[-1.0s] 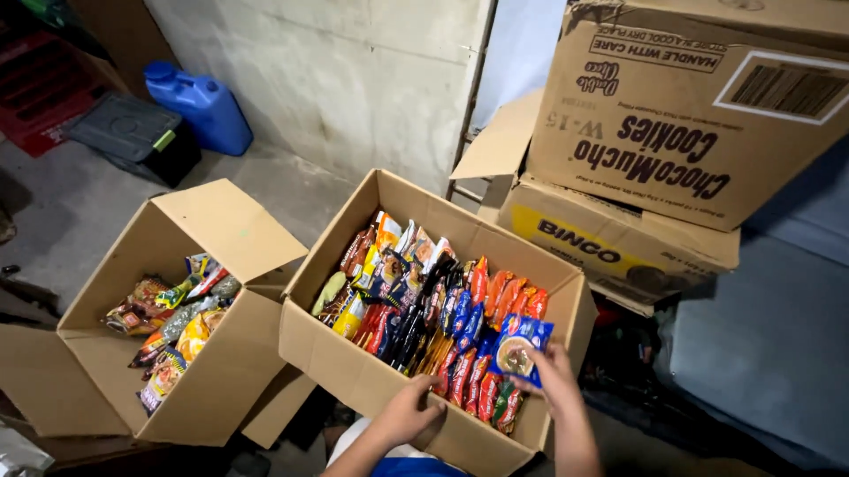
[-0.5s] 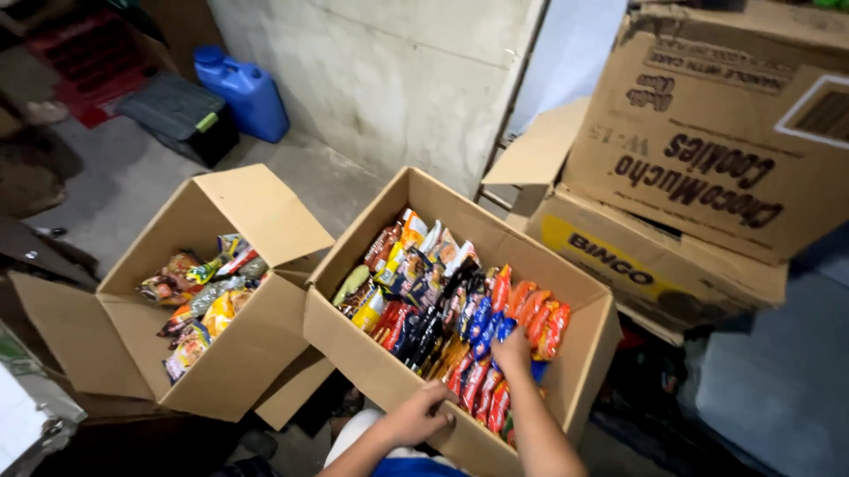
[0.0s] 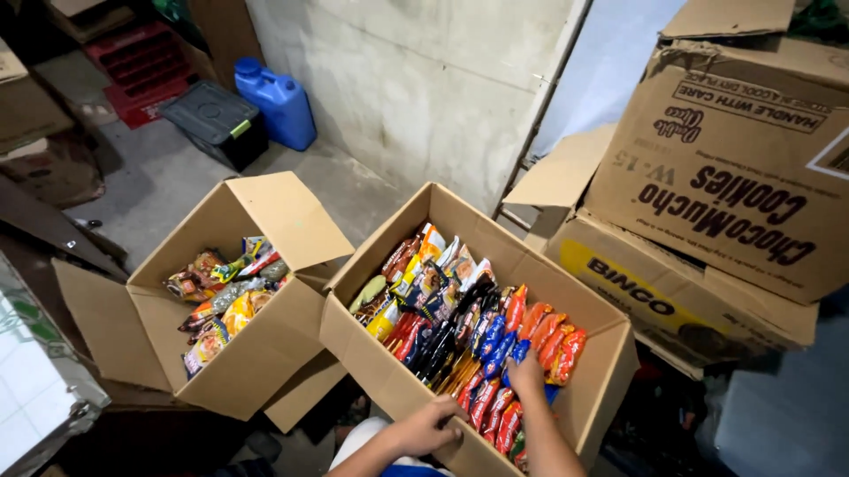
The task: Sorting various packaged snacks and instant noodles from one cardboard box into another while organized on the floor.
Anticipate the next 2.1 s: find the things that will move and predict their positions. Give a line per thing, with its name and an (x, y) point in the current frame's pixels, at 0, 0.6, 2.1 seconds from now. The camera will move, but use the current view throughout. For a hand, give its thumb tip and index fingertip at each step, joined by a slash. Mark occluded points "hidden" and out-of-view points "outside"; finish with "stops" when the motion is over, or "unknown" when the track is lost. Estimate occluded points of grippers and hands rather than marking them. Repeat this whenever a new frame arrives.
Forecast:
blue snack packet: (527, 364) (519, 361) (545, 369)
right hand: (509, 357)/(531, 346) (507, 368)/(525, 358) (471, 420)/(473, 395)

